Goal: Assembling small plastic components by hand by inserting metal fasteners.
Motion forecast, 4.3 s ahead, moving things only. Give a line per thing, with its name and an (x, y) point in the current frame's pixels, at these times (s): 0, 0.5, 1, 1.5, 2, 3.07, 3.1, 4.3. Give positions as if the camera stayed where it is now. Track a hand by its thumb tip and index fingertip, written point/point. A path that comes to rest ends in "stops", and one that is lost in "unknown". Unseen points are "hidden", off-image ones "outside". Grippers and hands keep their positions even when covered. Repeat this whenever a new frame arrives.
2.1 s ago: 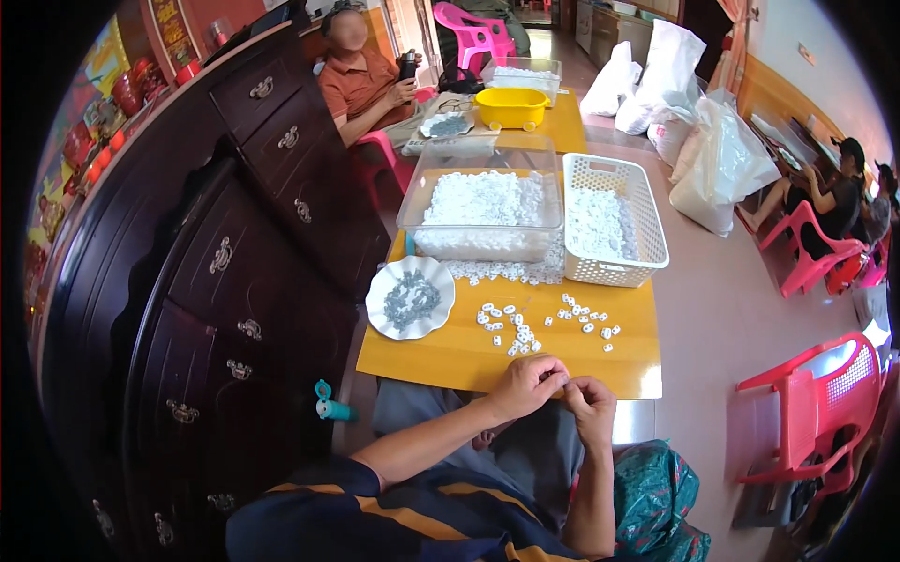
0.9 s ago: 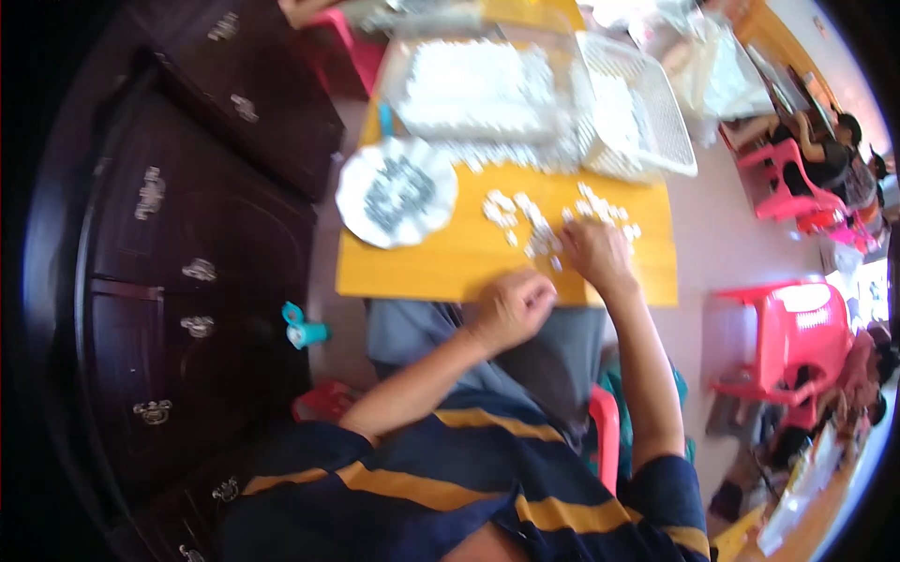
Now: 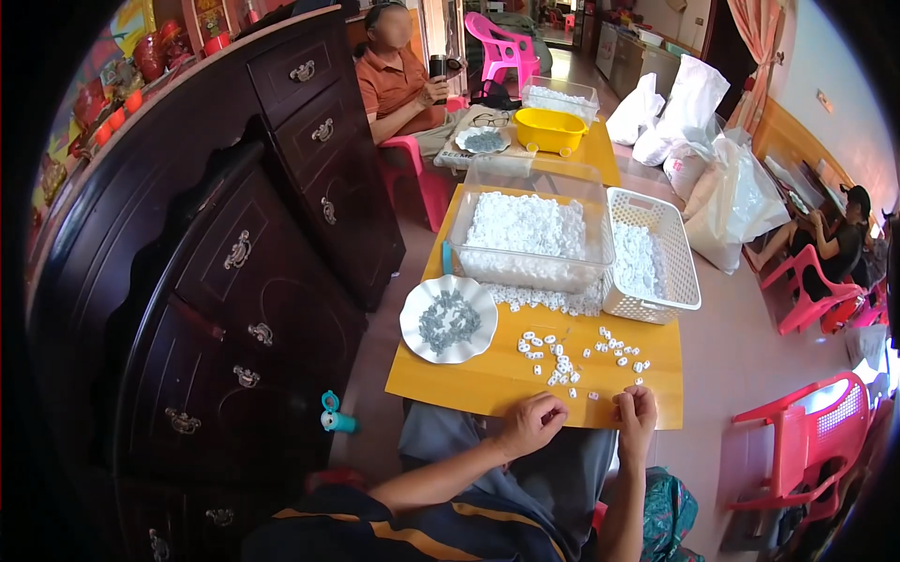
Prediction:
left hand: (564, 413)/(560, 412) (577, 411)/(574, 411) (595, 397)/(592, 394) (603, 393)/(600, 391) (602, 396)/(598, 395) (599, 400)/(596, 398) (599, 399)/(596, 398) (616, 363)/(617, 357)
right hand: (624, 394)/(625, 393) (618, 399)/(619, 395) (616, 403)/(614, 401) (607, 406)/(606, 403) (608, 405)/(606, 401) (600, 405)/(601, 399) (601, 405)/(601, 399) (630, 397)/(631, 389)

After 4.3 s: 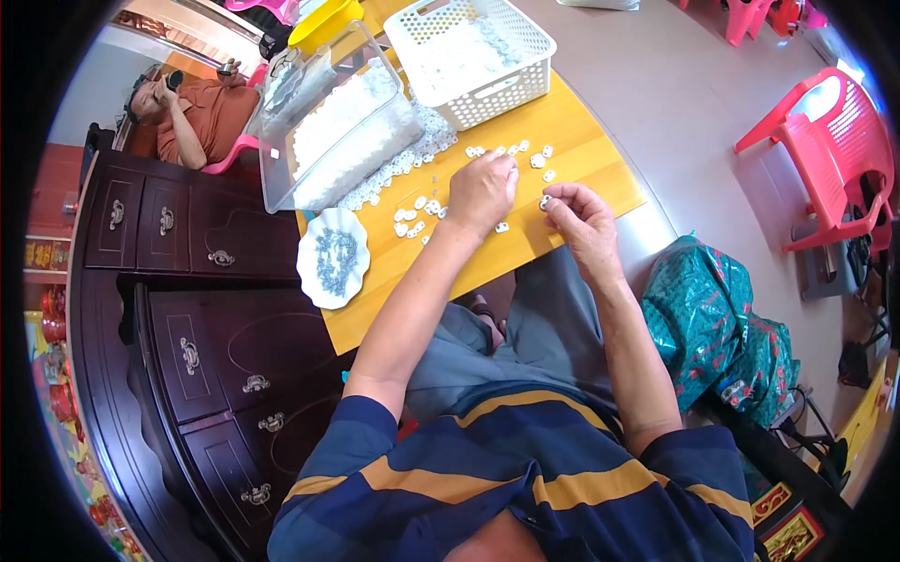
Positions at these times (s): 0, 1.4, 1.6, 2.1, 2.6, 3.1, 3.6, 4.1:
small white plastic housing: (544, 202) (525, 217) (525, 218) (523, 217) (527, 217) (527, 215) hidden hidden
left hand: (517, 174)/(514, 166) (521, 225)/(520, 207) (521, 227)/(523, 209) (532, 227)/(526, 195) (531, 226)/(528, 206) (530, 223)/(528, 207) (491, 172)/(491, 166) (516, 157)/(518, 137)
right hand: (549, 203)/(546, 193) (533, 218)/(529, 211) (533, 217)/(529, 213) (532, 213)/(527, 217) (540, 206)/(528, 216) (539, 208)/(528, 218) (534, 206)/(522, 214) (528, 208)/(519, 215)

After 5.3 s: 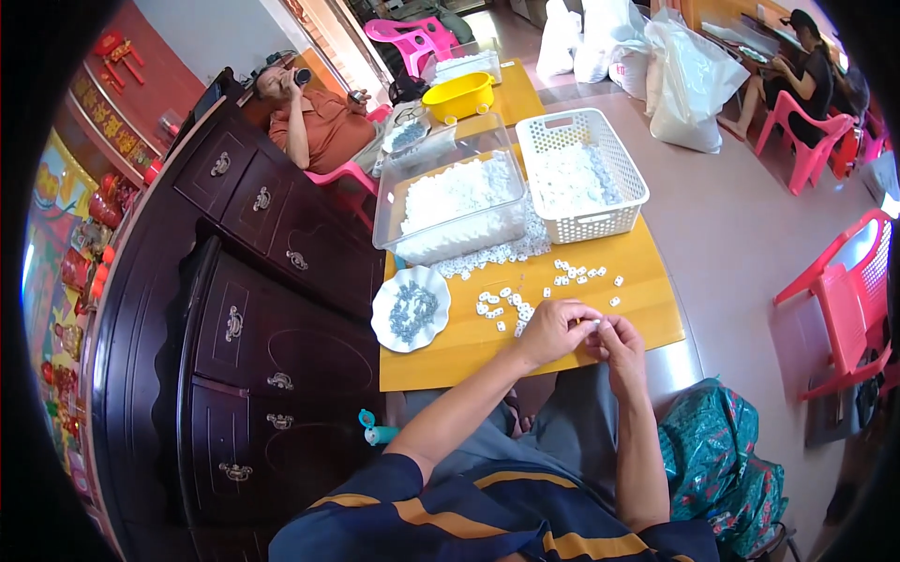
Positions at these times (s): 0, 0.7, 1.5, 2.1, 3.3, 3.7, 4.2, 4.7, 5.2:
left hand: (593, 323)/(598, 317) (571, 341)/(572, 336) (579, 339)/(579, 331) (534, 300)/(534, 296) (568, 332)/(565, 327) (572, 340)/(568, 334) (570, 335)/(569, 333) (561, 331)/(561, 330) (562, 334)/(561, 332)
right hand: (603, 322)/(598, 323) (600, 327)/(606, 326) (589, 327)/(583, 336) (588, 326)/(585, 328) (583, 331)/(579, 333) (580, 336)/(576, 341) (583, 332)/(577, 334) (577, 337)/(574, 330) (573, 339)/(573, 332)

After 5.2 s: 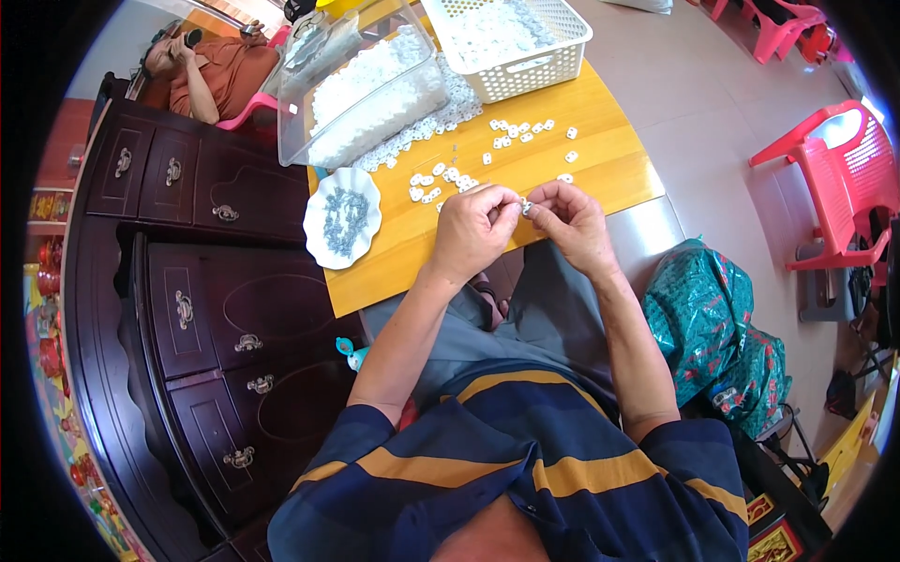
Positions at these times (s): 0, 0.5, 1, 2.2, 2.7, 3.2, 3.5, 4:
small white plastic housing: (526, 207) (525, 206) (535, 201) (565, 182) (549, 194) (547, 195) (543, 197) (540, 201)
small white plastic cover: hidden hidden hidden (538, 178) (535, 186) (540, 192) (539, 194) (539, 200)
left hand: (515, 207)/(514, 204) (517, 207)/(516, 206) (526, 202)/(525, 198) (537, 183)/(540, 170) (534, 195)/(535, 179) (539, 198)/(541, 184) (538, 200)/(542, 188) (545, 210)/(548, 183)
right hand: (531, 211)/(529, 203) (530, 210)/(531, 205) (538, 206)/(539, 201) (571, 182)/(568, 174) (554, 196)/(551, 189) (553, 196)/(549, 191) (548, 198)/(544, 193) (550, 193)/(544, 199)

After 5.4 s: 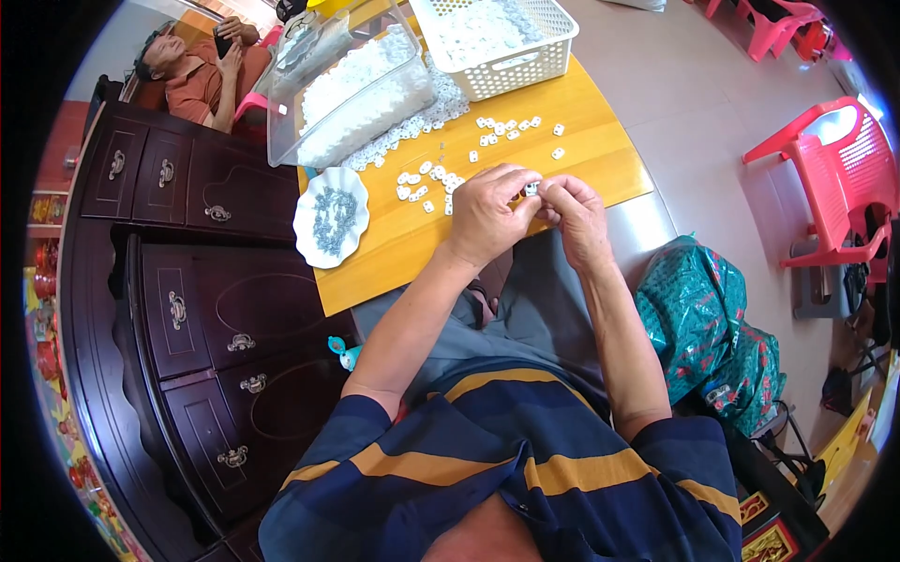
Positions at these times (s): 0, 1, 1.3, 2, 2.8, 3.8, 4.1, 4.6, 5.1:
small white plastic housing: (532, 188) (521, 155) hidden hidden hidden hidden hidden hidden hidden
small white plastic cover: (529, 188) (518, 155) hidden hidden hidden hidden hidden hidden hidden
left hand: (537, 197)/(536, 180) (524, 162)/(523, 150) (464, 63)/(460, 39) (478, 171)/(470, 175) (482, 204)/(473, 201) (512, 255)/(510, 252) (510, 257)/(508, 250) (513, 256)/(510, 245) (483, 246)/(486, 242)
right hand: (546, 185)/(542, 193) (551, 181)/(543, 185) (548, 181)/(540, 186) (544, 180)/(536, 186) (540, 184)/(532, 191) outside outside outside (432, 272)/(431, 262)

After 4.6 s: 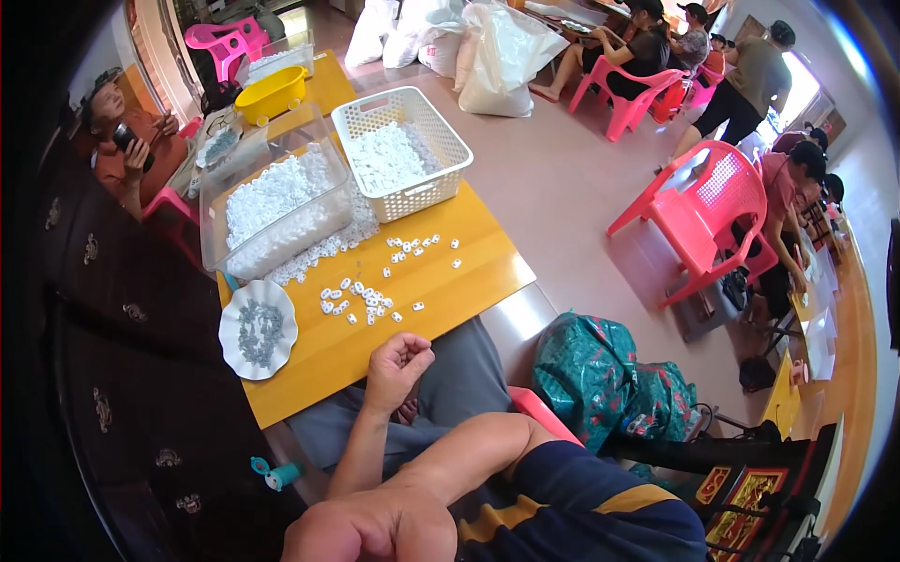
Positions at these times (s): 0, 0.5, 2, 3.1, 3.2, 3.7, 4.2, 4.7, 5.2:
small white plastic housing: (418, 306) hidden hidden (405, 326) stops
left hand: (431, 355)/(427, 347) (403, 351)/(405, 347) (398, 339)/(398, 332) (398, 331)/(397, 326) (399, 332)/(398, 328) (399, 331)/(398, 324) (395, 333)/(393, 318) stops
right hand: outside (399, 360)/(395, 354) (405, 331)/(405, 328) (409, 331)/(405, 328) (411, 326)/(407, 330) (410, 323)/(408, 334) (413, 318)/(408, 324) (409, 324)/(402, 321) (408, 327)/(402, 326)

